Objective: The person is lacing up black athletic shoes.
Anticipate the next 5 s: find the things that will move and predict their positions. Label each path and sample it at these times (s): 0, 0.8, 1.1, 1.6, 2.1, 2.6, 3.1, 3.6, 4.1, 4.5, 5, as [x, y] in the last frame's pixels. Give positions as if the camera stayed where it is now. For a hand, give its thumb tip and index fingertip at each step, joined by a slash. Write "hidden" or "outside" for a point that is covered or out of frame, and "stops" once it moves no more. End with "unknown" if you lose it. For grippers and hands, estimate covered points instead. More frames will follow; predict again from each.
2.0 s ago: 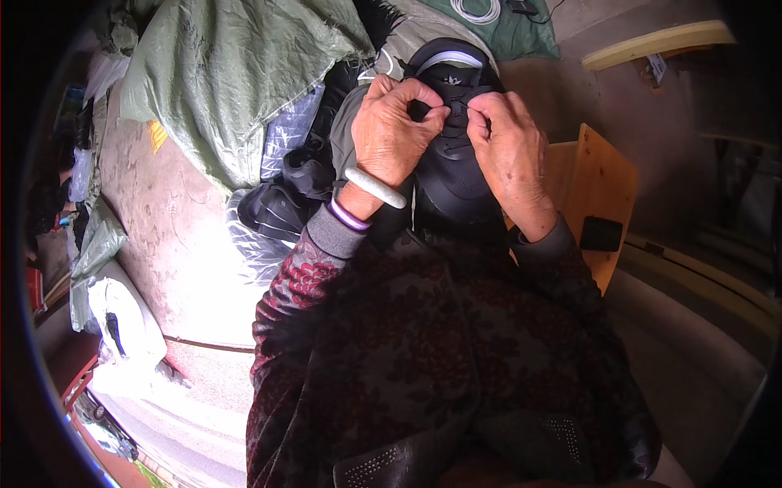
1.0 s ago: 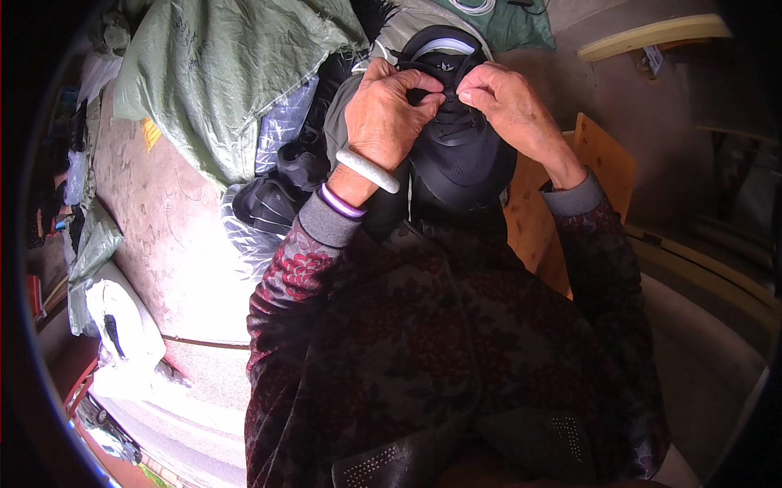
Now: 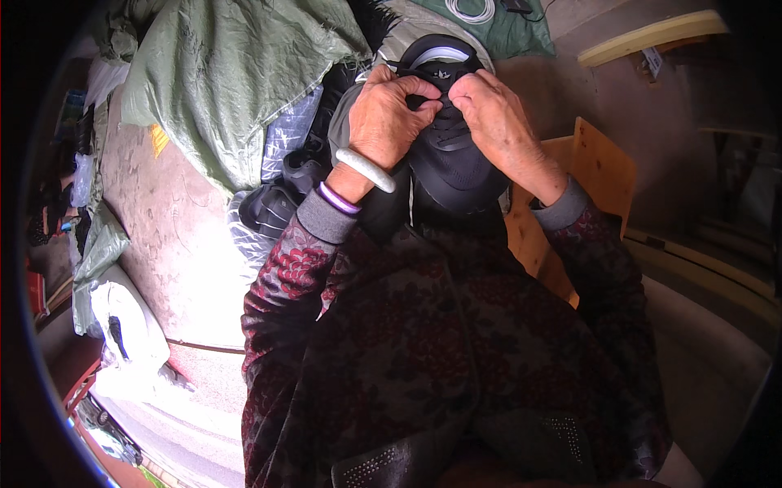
black shoelace: [446, 115] [398, 106] [402, 108] [417, 106] [386, 141] [409, 114] [436, 116] [424, 107] [420, 101] [418, 100] [422, 89]
left hand: [436, 109]/[433, 91] [207, 166]/[202, 168] [229, 168]/[222, 161] [385, 122]/[377, 114] [363, 167]/[362, 166] [350, 175]/[345, 170] [406, 120]/[402, 97] [410, 116]/[400, 115] [408, 112]/[404, 108] [410, 110]/[406, 111] [419, 101]/[413, 101]
right hand: [459, 98]/[459, 96] [476, 72]/[469, 75] [479, 69]/[476, 70] [440, 59]/[441, 57] [353, 140]/[318, 140] [451, 57]/[458, 56] [424, 90]/[432, 88] [438, 89]/[441, 88] stops

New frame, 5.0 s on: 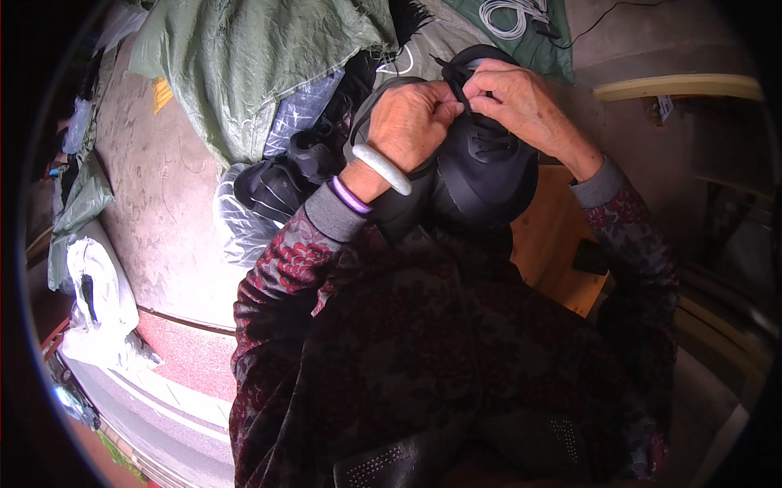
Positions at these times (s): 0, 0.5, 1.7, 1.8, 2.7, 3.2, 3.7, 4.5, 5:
black shoelace: [462, 98] [460, 115] [485, 90] [485, 89] [557, 101] [478, 103] [468, 97] [483, 98] [505, 78]
left hand: [456, 108]/[450, 107] [446, 109]/[433, 106] [431, 106]/[426, 116] [430, 106]/[425, 117] [457, 78]/[450, 61] [459, 73]/[460, 78] [468, 81]/[469, 84] [477, 79]/[472, 84] [448, 123]/[442, 108]
right hand: [475, 101]/[475, 99] [470, 104]/[475, 101] [641, 49]/[639, 49] [637, 48]/[636, 48] [683, 86]/[660, 55] [514, 96]/[506, 81] [491, 92]/[489, 85] [489, 79]/[489, 84] [658, 17]/[651, 15]

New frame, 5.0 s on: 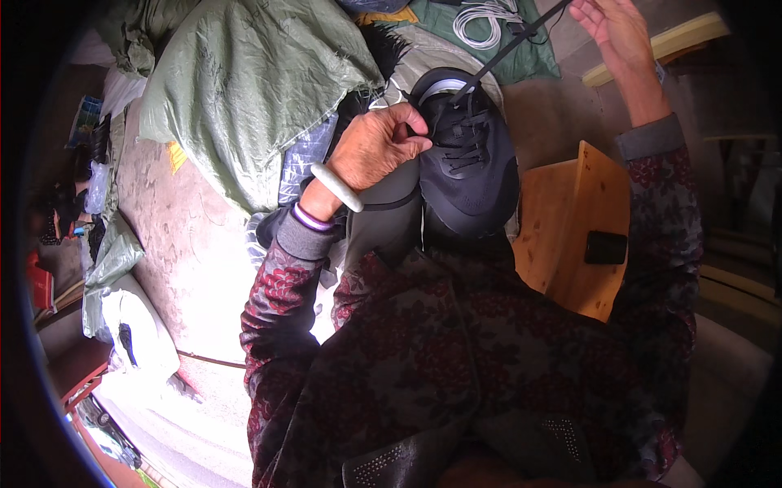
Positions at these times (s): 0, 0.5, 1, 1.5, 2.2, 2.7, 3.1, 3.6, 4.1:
black shoelace: [467, 93] [454, 112] [450, 123] [463, 119] [468, 119] [465, 122] [449, 126] stops
left hand: [424, 148]/[417, 135] [372, 165]/[379, 156] [386, 124]/[388, 113] [437, 111]/[442, 101] [457, 111]/[458, 98] [461, 110]/[464, 98] [415, 92]/[418, 88] [383, 103]/[382, 106] [390, 110]/[387, 111]
right hand: outside [578, 24]/[570, 22] [522, 61]/[510, 57] [493, 104]/[493, 107] [492, 98]/[500, 97] [476, 102]/[472, 96] [477, 103]/[467, 102] [505, 85]/[481, 70] [490, 118]/[481, 108]

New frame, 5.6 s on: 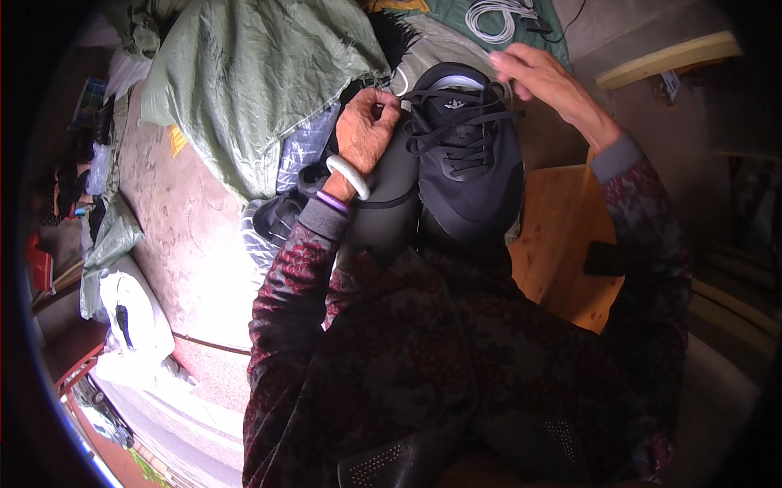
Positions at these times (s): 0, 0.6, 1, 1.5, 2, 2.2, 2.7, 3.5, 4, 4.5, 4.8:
black athletic shoe: [467, 151] [456, 155] [459, 113] [516, 103] [513, 191] [515, 188] [514, 193] [510, 208] hidden hidden hidden
black athletic shoe: hidden hidden [467, 163] [467, 163] [467, 163] [467, 163] [445, 161] [437, 164] [448, 164] [454, 169] [456, 167]
black shoelace: [455, 120] [445, 113] [454, 67] [518, 127] hidden hidden hidden hidden hidden hidden hidden
black shoelace: [389, 203] [389, 203] [389, 203] [389, 203] [389, 203] [389, 203] [421, 173] [414, 179] [388, 173] [380, 177] [380, 179]
left hand: [395, 105]/[392, 105] [380, 103]/[378, 101] [359, 108]/[361, 105] [335, 113]/[335, 110] [383, 122]/[386, 117] [410, 148]/[406, 139] [401, 182]/[401, 160] [377, 183]/[379, 176] [341, 180]/[339, 176] [318, 191]/[318, 185] [321, 185]/[321, 181]
right hand: [494, 54]/[504, 73] [430, 78]/[432, 96] [484, 11]/[462, 24] [527, 99]/[528, 102] [494, 215]/[491, 214] [490, 199]/[493, 202] [452, 203]/[461, 176] [447, 248]/[438, 235] [462, 247]/[452, 237] [468, 83]/[461, 79] [445, 79]/[430, 96]

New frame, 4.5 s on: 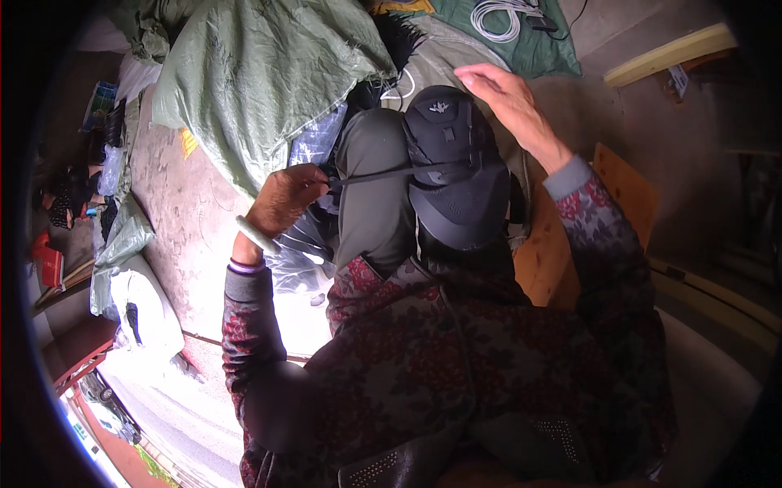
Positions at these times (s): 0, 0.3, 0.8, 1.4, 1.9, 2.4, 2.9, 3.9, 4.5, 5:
black athletic shoe: [456, 166] [458, 163] [459, 168] [446, 162] [441, 164] [450, 173] [463, 174] [460, 185] [456, 180] [462, 185]
black shoelace: [381, 174] [382, 177] [387, 176] [371, 188] [369, 191] [376, 185] [380, 173] [361, 202] [374, 216] [427, 171]
left hand: [322, 189]/[321, 183] [325, 183]/[325, 179] [339, 178]/[341, 172] [337, 183]/[337, 178] [339, 185]/[340, 181] [321, 183]/[321, 181] [317, 184]/[317, 186] [298, 221]/[299, 218] [323, 230]/[323, 226] [420, 168]/[421, 166]
right hand: [467, 78]/[461, 75] [444, 75]/[431, 93] [451, 102]/[429, 99] [458, 106]/[447, 97] [449, 112]/[449, 110] [447, 99]/[434, 93] [460, 94]/[442, 92] [363, 156]/[368, 157] [473, 137]/[481, 137] [446, 157]/[450, 151]

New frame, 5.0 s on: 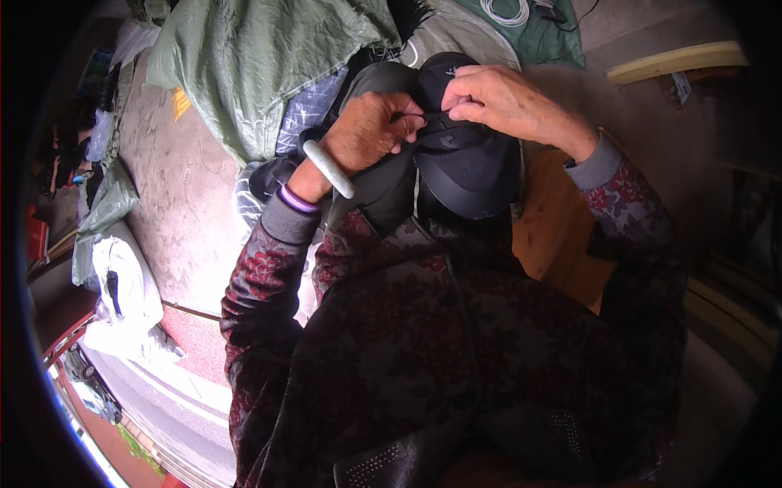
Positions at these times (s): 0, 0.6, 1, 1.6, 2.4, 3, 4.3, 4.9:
black athletic shoe: [468, 139] [465, 143] [462, 146] [459, 144] [465, 133] [452, 120] [487, 137] [474, 136]
black shoelace: [434, 122] [441, 130] [446, 139] [433, 131] [492, 86] [491, 68] [566, 117] [543, 126]
left hand: [423, 123]/[423, 123] [425, 135]/[420, 129] [428, 137]/[423, 135] [422, 126]/[422, 101] [418, 125]/[418, 113] [423, 123]/[427, 107] [470, 101]/[472, 88] [460, 81]/[451, 70]
right hand: [452, 114]/[455, 110] [456, 119]/[457, 119] [459, 118]/[454, 120] [449, 124]/[448, 121] [595, 12]/[599, 8] [631, 6]/[637, 12] [673, 107]/[671, 101] [675, 124]/[670, 115]

